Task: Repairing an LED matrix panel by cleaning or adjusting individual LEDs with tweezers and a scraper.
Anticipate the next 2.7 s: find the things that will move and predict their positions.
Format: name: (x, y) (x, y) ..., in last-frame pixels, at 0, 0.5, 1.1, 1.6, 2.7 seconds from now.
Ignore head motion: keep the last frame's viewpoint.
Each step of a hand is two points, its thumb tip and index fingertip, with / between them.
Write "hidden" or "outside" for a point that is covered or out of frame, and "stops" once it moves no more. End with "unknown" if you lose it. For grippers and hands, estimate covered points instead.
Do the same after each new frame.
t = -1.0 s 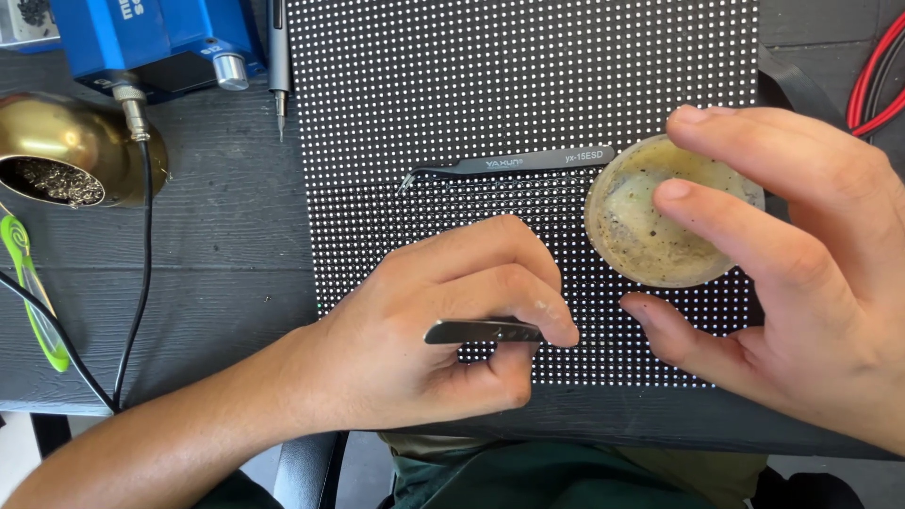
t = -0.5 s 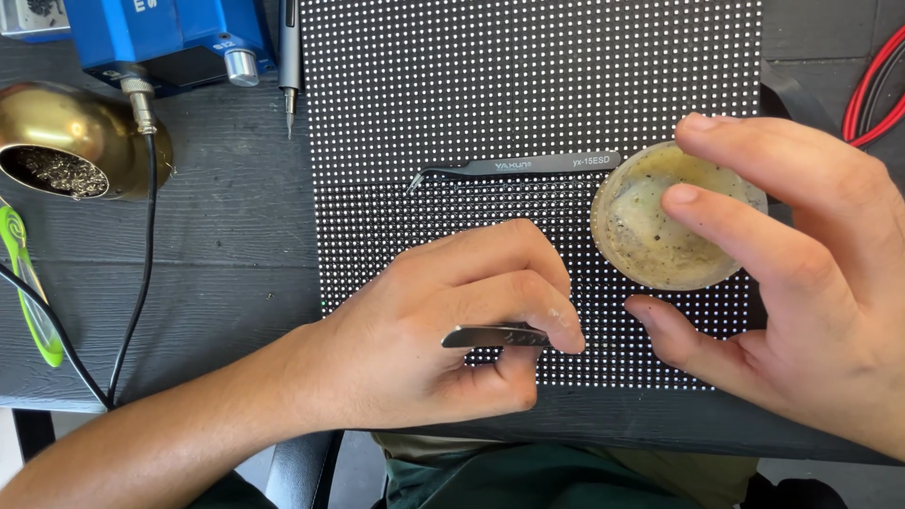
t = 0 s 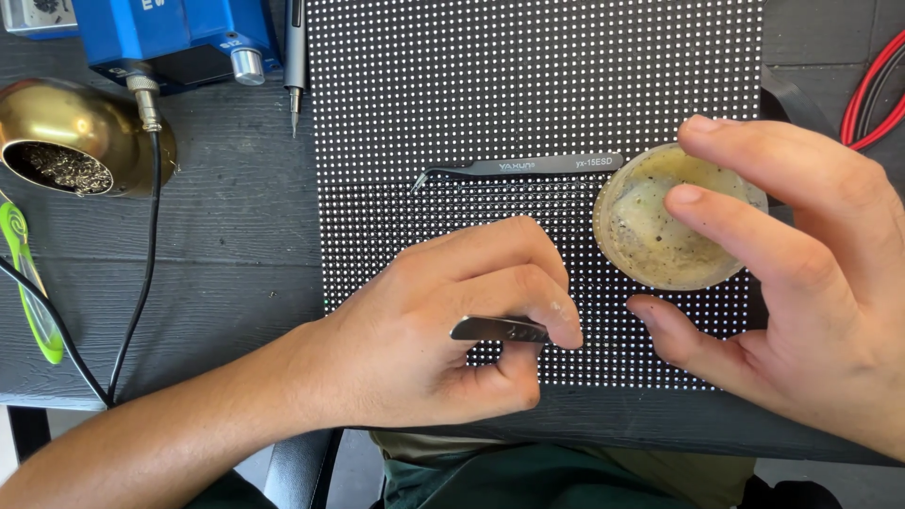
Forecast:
silver metal tweezers: (506, 331) (502, 318) (579, 505) outside (539, 479)
round tub of yellow flux: (679, 216) (679, 216) (700, 236) (707, 236) (622, 329)
left hand: (522, 341)/(567, 343) (517, 332)/(565, 335) (637, 475)/(658, 494) (617, 498)/(663, 508) (557, 402)/(594, 404)
right hand: (639, 291)/(693, 193) (642, 295)/(692, 196) (691, 429)/(667, 365) (730, 444)/(737, 405) (602, 384)/(676, 271)

